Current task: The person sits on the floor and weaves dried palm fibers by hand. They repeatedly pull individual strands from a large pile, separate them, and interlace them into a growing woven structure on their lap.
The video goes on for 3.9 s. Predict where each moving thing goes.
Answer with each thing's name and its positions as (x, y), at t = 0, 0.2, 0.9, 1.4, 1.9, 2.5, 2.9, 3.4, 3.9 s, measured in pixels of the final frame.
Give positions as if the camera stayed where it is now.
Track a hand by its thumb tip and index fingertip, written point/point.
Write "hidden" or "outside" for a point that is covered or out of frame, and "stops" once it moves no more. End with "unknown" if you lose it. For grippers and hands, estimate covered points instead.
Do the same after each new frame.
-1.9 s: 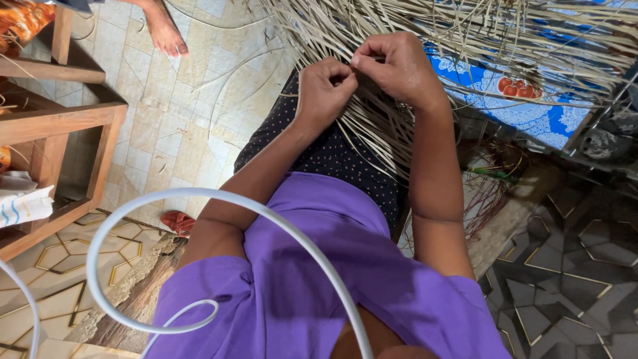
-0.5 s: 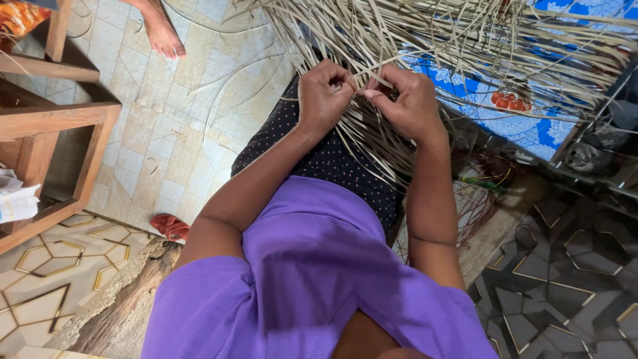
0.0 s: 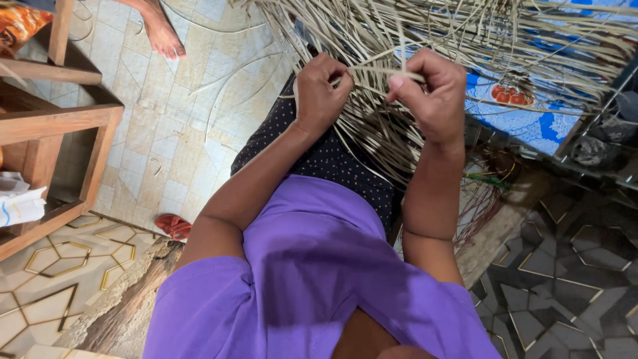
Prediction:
left hand: (344, 73)/(349, 82) (348, 72)/(352, 82) (353, 75)/(352, 82) (357, 72)/(352, 82) (350, 69)/(353, 81) (350, 75)/(340, 90) (348, 75)/(342, 92) (349, 69)/(350, 78) (352, 71)/(344, 81)
right hand: (386, 78)/(386, 89) (371, 84)/(365, 89) (364, 85)/(373, 99) (360, 51)/(366, 71) (364, 63)/(360, 57) (353, 44)/(359, 45) (366, 79)/(365, 83) (372, 85)/(368, 88) (361, 78)/(376, 93)

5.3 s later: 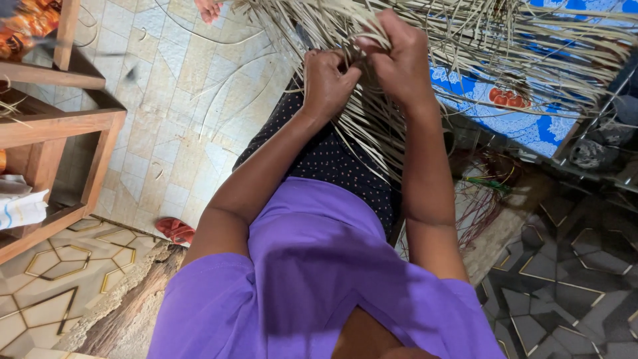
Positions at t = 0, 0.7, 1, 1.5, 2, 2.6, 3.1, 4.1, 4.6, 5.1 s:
left hand: (353, 65)/(346, 84) (355, 64)/(355, 73) (354, 64)/(347, 78) (358, 66)/(349, 79) (352, 58)/(353, 66) (353, 66)/(350, 77) (356, 63)/(361, 71) (366, 66)/(360, 78) (360, 65)/(358, 76) (361, 72)/(360, 82)
right hand: (363, 37)/(366, 46) (381, 72)/(382, 74) (368, 80)/(374, 91) (364, 37)/(373, 54) (369, 52)/(359, 46) (366, 34)/(366, 39) (383, 61)/(387, 65) (372, 45)/(375, 60) (384, 77)/(378, 84) (372, 46)/(375, 59)

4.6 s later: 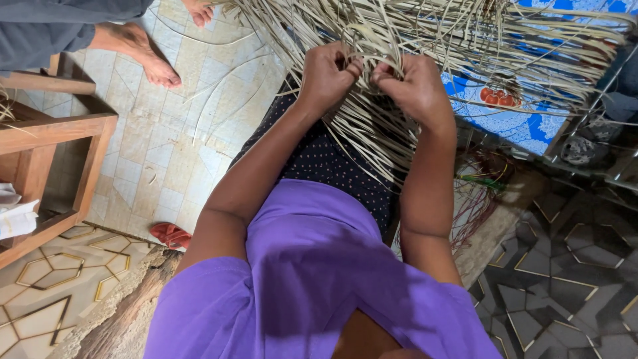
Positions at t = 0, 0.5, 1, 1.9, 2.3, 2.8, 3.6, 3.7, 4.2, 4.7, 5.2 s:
partly woven palm fiber bundle: (364, 88) (365, 88) (364, 87) (362, 88) (361, 90) (369, 87) (367, 88) (369, 89) (366, 89) (352, 91) (348, 99)
left hand: (355, 65)/(353, 76) (356, 72)/(355, 82) (353, 59)/(351, 68) (353, 63)/(354, 71) (347, 64)/(344, 74) (352, 65)/(355, 71) (355, 67)/(357, 63) (353, 69)/(360, 57) (352, 59)/(359, 52) (326, 29)/(328, 38) (309, 34)/(306, 55)
right hand: (379, 77)/(373, 84) (366, 46)/(369, 59) (368, 46)/(367, 46) (344, 30)/(365, 38) (369, 69)/(367, 62) (383, 52)/(382, 55) (367, 16)/(376, 22) (385, 24)/(416, 24) (358, 107)/(380, 99) (392, 192)/(407, 185) (405, 218)/(416, 221)

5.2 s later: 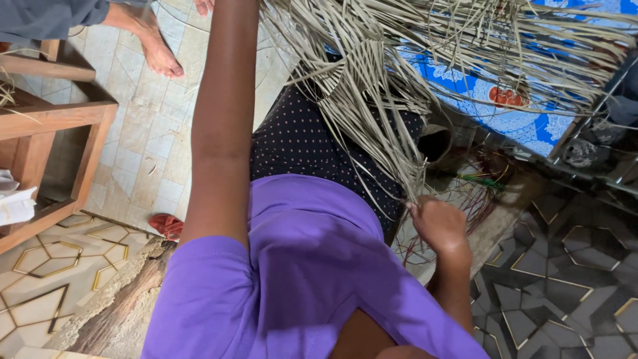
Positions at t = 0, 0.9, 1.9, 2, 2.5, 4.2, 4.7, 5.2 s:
partly woven palm fiber bundle: (354, 85) (338, 86) (353, 86) (356, 85) (367, 93) (360, 87) (374, 78) (346, 100)
left hand: (317, 14)/(312, 37) (329, 69)/(330, 69) (345, 60)/(348, 68) (343, 63)/(344, 71) (345, 77)/(351, 75) outside (275, 35)/(280, 36) (260, 25)/(278, 29)
right hand: (407, 209)/(418, 213) (329, 68)/(335, 64) (398, 62)/(394, 66) (467, 78)/(461, 82) (499, 109)/(496, 95) (385, 152)/(399, 110) (421, 118)/(425, 98) (398, 162)/(385, 147)

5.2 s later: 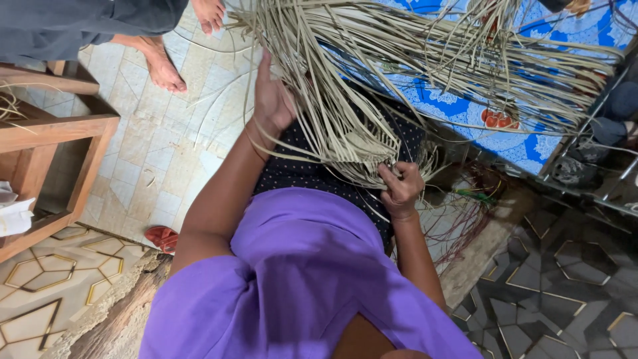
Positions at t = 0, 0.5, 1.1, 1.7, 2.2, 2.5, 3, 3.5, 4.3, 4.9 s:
partly woven palm fiber bundle: (344, 120) (343, 111) (364, 83) (369, 71) (378, 78) (371, 82) (370, 87) (371, 89) (370, 96) (370, 96)
left hand: (264, 50)/(280, 52) (253, 4)/(302, 9) (284, 24)/outside (345, 87)/(336, 75) (372, 66)/(368, 73) (362, 67)/(358, 78) (366, 77)/(358, 95) (339, 86)/(351, 95) (381, 145)/(375, 151) (378, 145)/(372, 152)
right hand: (393, 178)/(381, 164) (395, 174)/(385, 173) (400, 143)/(397, 114) (408, 142)/(420, 93) (380, 156)/(404, 129) (387, 154)/(410, 125) (384, 84)/(381, 75) (473, 65)/(473, 55) (460, 66)/(455, 59) (436, 21)/(438, 7)

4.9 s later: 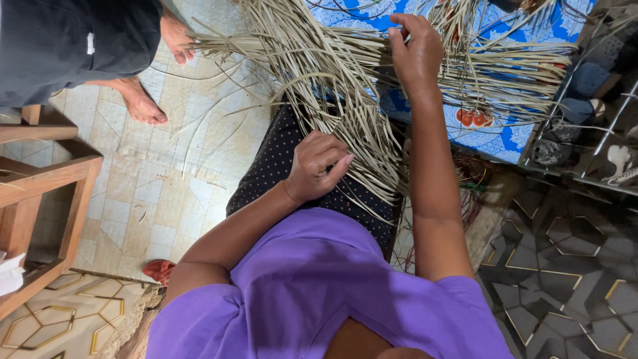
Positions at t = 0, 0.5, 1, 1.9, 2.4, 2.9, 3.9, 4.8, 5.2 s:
single dried palm strand: hidden hidden outside (440, 171) (594, 67) (568, 40) hidden hidden hidden
left hand: (353, 154)/(349, 162) (348, 162)/(343, 168) (342, 158)/(337, 165) (373, 158)/(375, 156) outside outside (243, 118)/(242, 108) (245, 113)/(243, 97) (225, 103)/(222, 86)

